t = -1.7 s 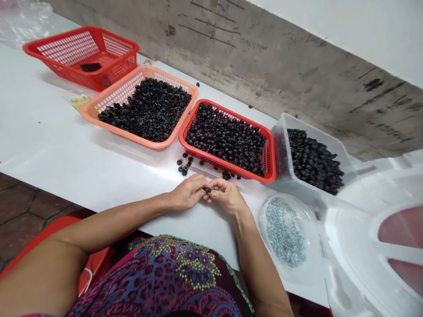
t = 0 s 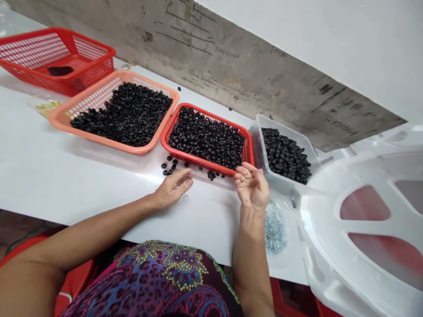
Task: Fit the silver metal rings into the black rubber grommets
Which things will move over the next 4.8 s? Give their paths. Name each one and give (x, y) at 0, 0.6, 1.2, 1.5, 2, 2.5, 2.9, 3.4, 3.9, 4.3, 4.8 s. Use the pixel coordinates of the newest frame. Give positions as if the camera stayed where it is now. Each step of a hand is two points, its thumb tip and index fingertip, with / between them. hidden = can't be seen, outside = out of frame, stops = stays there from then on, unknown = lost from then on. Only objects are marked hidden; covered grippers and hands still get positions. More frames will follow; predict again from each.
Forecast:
black rubber grommet: hidden hidden hidden hidden hidden hidden (189, 177) (192, 181) stops
left hand: (190, 182)/(192, 172) (165, 156)/(170, 156) (170, 163)/(174, 160) (173, 166)/(178, 166) (178, 170)/(182, 161) (179, 167)/(183, 164) (190, 179)/(193, 176) (189, 182)/(196, 182) (190, 183)/(197, 184) (192, 187)/(197, 188) (194, 185)/(196, 182)
right hand: (256, 168)/(243, 165) (224, 183)/(219, 177) (215, 180)/(212, 177) (202, 181)/(196, 178) (199, 179)/(192, 178) (197, 177)/(193, 177) (200, 177)/(197, 179) (198, 181)/(195, 187) (198, 182)/(201, 191) (194, 182)/(201, 192) (201, 178)/(198, 181)

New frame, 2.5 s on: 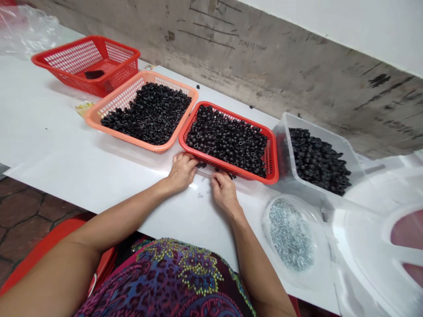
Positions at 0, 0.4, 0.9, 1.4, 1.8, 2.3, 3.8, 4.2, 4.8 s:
black rubber grommet: hidden (205, 178) (208, 183) (209, 185) (209, 187) (209, 185) (209, 184) (209, 185) (208, 190)
left hand: (195, 167)/(199, 164) (206, 181)/(209, 178) (205, 184)/(212, 184) (205, 185)/(212, 186) (207, 189)/(213, 190) (210, 187)/(212, 184) (210, 187)/(210, 183) (210, 187)/(211, 185) (207, 192)/(211, 192)
right hand: (213, 179)/(209, 178) (217, 178)/(213, 181) (214, 183)/(211, 188) (215, 184)/(217, 194) (210, 183)/(217, 195) (218, 180)/(214, 182) (215, 188)/(215, 185) (213, 187)/(209, 187) (211, 191)/(209, 193)

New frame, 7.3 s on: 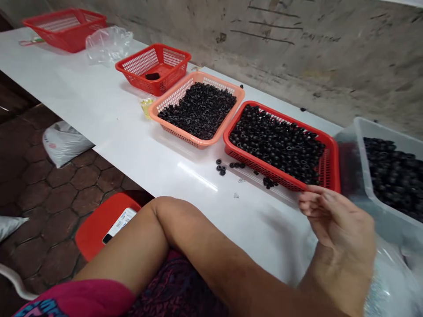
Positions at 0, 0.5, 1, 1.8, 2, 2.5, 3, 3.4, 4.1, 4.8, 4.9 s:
black rubber grommet: hidden hidden hidden hidden (247, 168) (246, 168) (244, 168) (245, 171) (247, 173) (252, 185) (251, 185)
right hand: (318, 192)/(311, 189) (277, 193)/(272, 183) (273, 193)/(269, 181) (267, 192)/(259, 181) (273, 190)/(266, 181) (269, 192)/(259, 185) (251, 183)/(245, 184) (251, 184)/(245, 184) (255, 186)/(249, 188) stops

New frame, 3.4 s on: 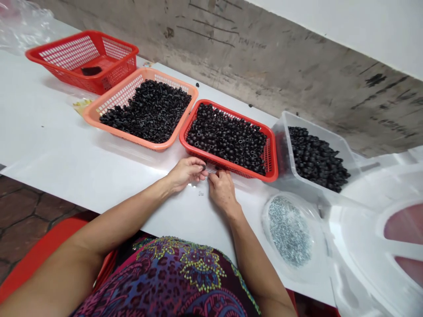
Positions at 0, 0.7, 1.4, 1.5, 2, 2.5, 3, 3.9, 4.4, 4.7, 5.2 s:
black rubber grommet: (204, 167) (205, 169) (211, 179) (210, 180) (211, 176) (211, 178) (211, 179) (211, 180) (212, 184) (210, 186) (214, 187)
left hand: (204, 169)/(205, 165) (207, 170)/(208, 165) (212, 182)/(217, 178) (214, 181)/(216, 178) (213, 177)/(211, 174) (213, 179)/(212, 174) (212, 181)/(212, 175) (210, 181)/(213, 179) (210, 185)/(212, 186) (207, 187)/(207, 189) (211, 188)/(218, 192)
right hand: (212, 177)/(208, 178) (214, 179)/(211, 182) (213, 180)/(211, 183) (212, 179)/(210, 181) (221, 177)/(221, 174) (221, 177)/(222, 174) (219, 177)/(218, 176) (216, 182)/(212, 181) (214, 185)/(214, 187) (212, 187)/(211, 191) (215, 189)/(216, 186)

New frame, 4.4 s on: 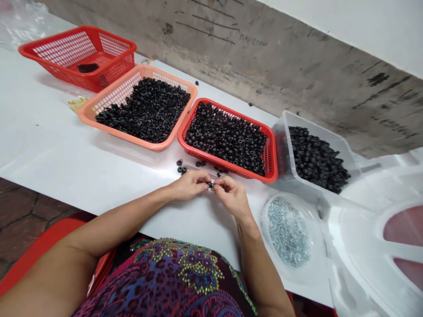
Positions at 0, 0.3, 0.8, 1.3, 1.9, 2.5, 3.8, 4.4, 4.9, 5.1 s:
black rubber grommet: hidden hidden hidden hidden hidden hidden (205, 169) (202, 166) (204, 175) (204, 178)
left hand: (209, 186)/(211, 187) (206, 188)/(206, 189) (210, 189)/(217, 193) (213, 190)/(221, 179) (209, 171)/(212, 168) (194, 160)/(199, 160) (204, 167)/(209, 165) (202, 169)/(203, 164) (206, 177)/(212, 173) (212, 183)/(214, 180)
right hand: (213, 186)/(213, 188) (211, 188)/(210, 192) (214, 191)/(215, 187) (215, 191)/(208, 182) (216, 183)/(208, 177) (248, 169)/(245, 167) (226, 180)/(217, 176) (211, 178)/(204, 178) (212, 182)/(211, 185) (211, 183)/(209, 186)

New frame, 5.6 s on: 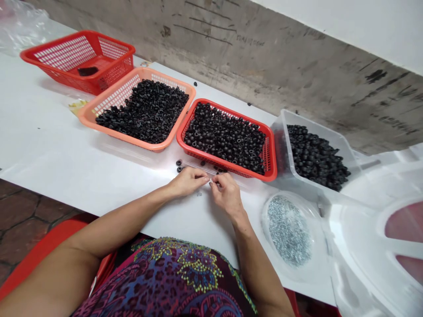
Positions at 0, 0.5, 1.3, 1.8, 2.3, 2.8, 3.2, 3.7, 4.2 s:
left hand: (209, 179)/(210, 186) (200, 182)/(200, 184) (207, 183)/(209, 180) stops
right hand: (213, 181)/(211, 184) (214, 183)/(211, 185) (209, 185)/(208, 190) (209, 182)/(209, 186) (210, 180)/(210, 181) (217, 179)/(215, 177) stops

